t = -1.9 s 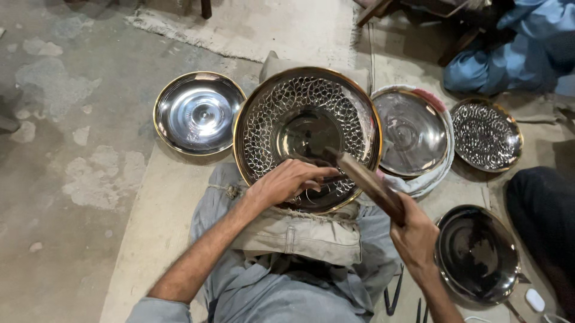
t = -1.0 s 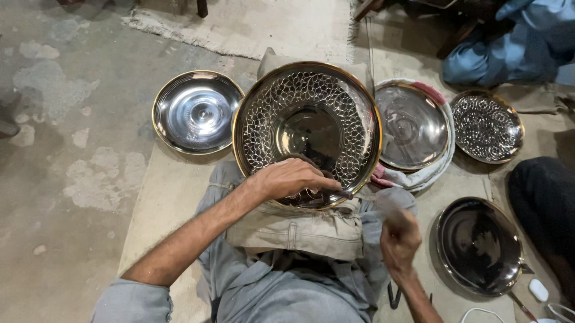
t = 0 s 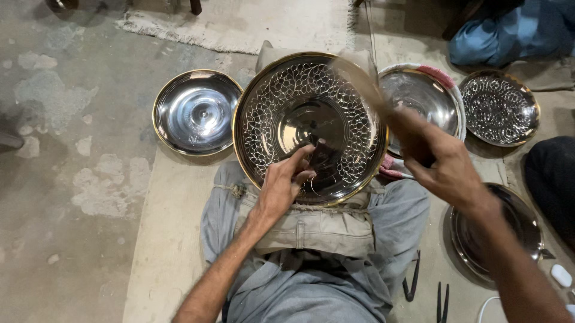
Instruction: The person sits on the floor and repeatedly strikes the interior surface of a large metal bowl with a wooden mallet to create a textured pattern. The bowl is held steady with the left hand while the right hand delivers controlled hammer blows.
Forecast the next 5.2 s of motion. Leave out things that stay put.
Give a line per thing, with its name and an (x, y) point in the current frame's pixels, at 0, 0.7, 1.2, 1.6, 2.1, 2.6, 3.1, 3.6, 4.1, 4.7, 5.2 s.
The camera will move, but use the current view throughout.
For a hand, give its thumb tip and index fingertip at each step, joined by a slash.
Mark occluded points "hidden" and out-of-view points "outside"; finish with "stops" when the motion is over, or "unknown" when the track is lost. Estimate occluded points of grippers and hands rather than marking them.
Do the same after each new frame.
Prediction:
wooden mallet stick: (395, 121) (352, 118) (371, 139) (382, 155) (404, 139) (410, 152) (418, 171) (408, 178) (393, 197) (411, 173) (404, 170)
small metal chisel: (311, 156) (296, 153) (304, 154) (320, 156) (326, 160) (326, 161) (329, 167) (334, 174) (338, 185) (323, 161) (326, 168)
left hand: (311, 171)/(314, 147) (304, 172)/(294, 149) (312, 176)/(307, 152) (316, 176)/(322, 146) (316, 178)/(326, 152) (316, 178)/(327, 150) (315, 183)/(334, 157) (316, 186)/(338, 163) (319, 194)/(344, 178) (316, 181)/(325, 151) (317, 186)/(331, 157)
right hand: (402, 160)/(391, 117) (383, 135)/(363, 103) (404, 156)/(381, 122) (420, 176)/(399, 141) (413, 178)/(411, 139) (405, 188)/(404, 150) (405, 193)/(410, 161) (408, 200)/(423, 175) (402, 207)/(414, 192) (411, 201)/(425, 169) (419, 198)/(418, 163)

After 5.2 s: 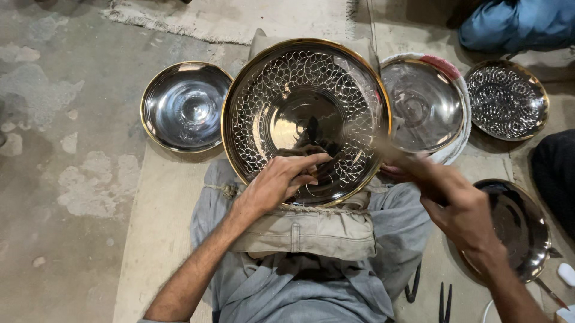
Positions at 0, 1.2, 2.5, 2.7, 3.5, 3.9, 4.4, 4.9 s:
wooden mallet stick: (406, 166) (390, 115) (391, 127) (392, 122) (386, 116) (377, 132) (375, 135) (380, 144)
small metal chisel: (324, 164) (297, 159) (311, 156) (311, 155) (312, 156) (311, 156) (312, 156) (315, 159)
left hand: (315, 183)/(330, 153) (302, 174)/(298, 146) (310, 174)/(311, 143) (310, 175)/(308, 143) (314, 174)/(311, 144) (312, 174)/(311, 143) (313, 175)/(313, 144) (314, 179)/(317, 149)
right hand: (421, 195)/(421, 159) (405, 160)/(394, 112) (417, 168)/(404, 125) (415, 165)/(402, 123) (415, 162)/(403, 110) (417, 156)/(402, 116) (415, 163)/(398, 118) (414, 174)/(403, 130)

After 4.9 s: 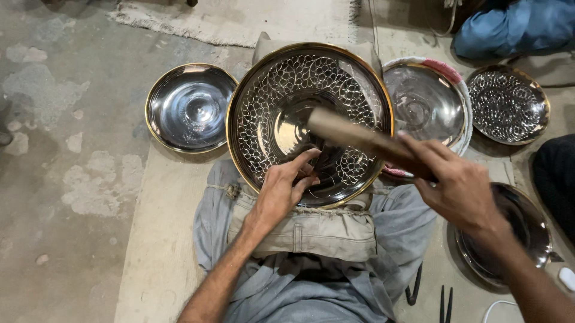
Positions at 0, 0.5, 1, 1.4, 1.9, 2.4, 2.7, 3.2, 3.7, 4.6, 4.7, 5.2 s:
wooden mallet stick: (382, 147) (404, 174) (410, 198) (389, 187) (390, 163) (368, 141) (368, 130) (370, 136) (385, 138) (378, 151) (387, 138) (391, 142)
small metal chisel: (317, 161) (329, 169) (339, 185) (333, 178) (312, 164) (297, 165) (295, 164) (287, 167) (312, 160) stops
left hand: (315, 181)/(319, 151) (318, 188)/(336, 158) (316, 194)/(343, 177) (310, 192)/(336, 170) (311, 183)/(315, 154) (307, 181)/(299, 151) (304, 181)/(295, 151) (304, 180)/(286, 154) (314, 180)/(311, 147) (314, 181)/(313, 149) stops
right hand: (415, 177)/(405, 133) (411, 199)/(421, 164) (408, 212)/(425, 189) (409, 215)/(415, 184) (413, 190)/(409, 153) (400, 155)/(377, 123) (396, 148)/(374, 116) (397, 151)/(363, 120) (419, 169)/(397, 122) (414, 174)/(397, 135) (410, 170)/(400, 127) (407, 177)/(404, 134)

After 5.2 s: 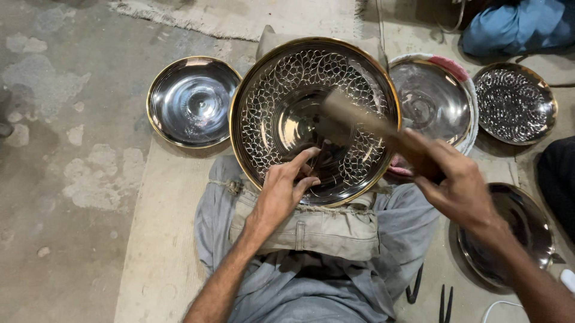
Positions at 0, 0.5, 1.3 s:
wooden mallet stick: (395, 140) (410, 151) (426, 197)
small metal chisel: (317, 160) (324, 163) (334, 176)
left hand: (317, 181)/(317, 148) (320, 184)/(325, 152) (315, 195)/(340, 165)
right hand: (411, 175)/(408, 132) (412, 184)/(420, 141) (419, 221)/(437, 189)

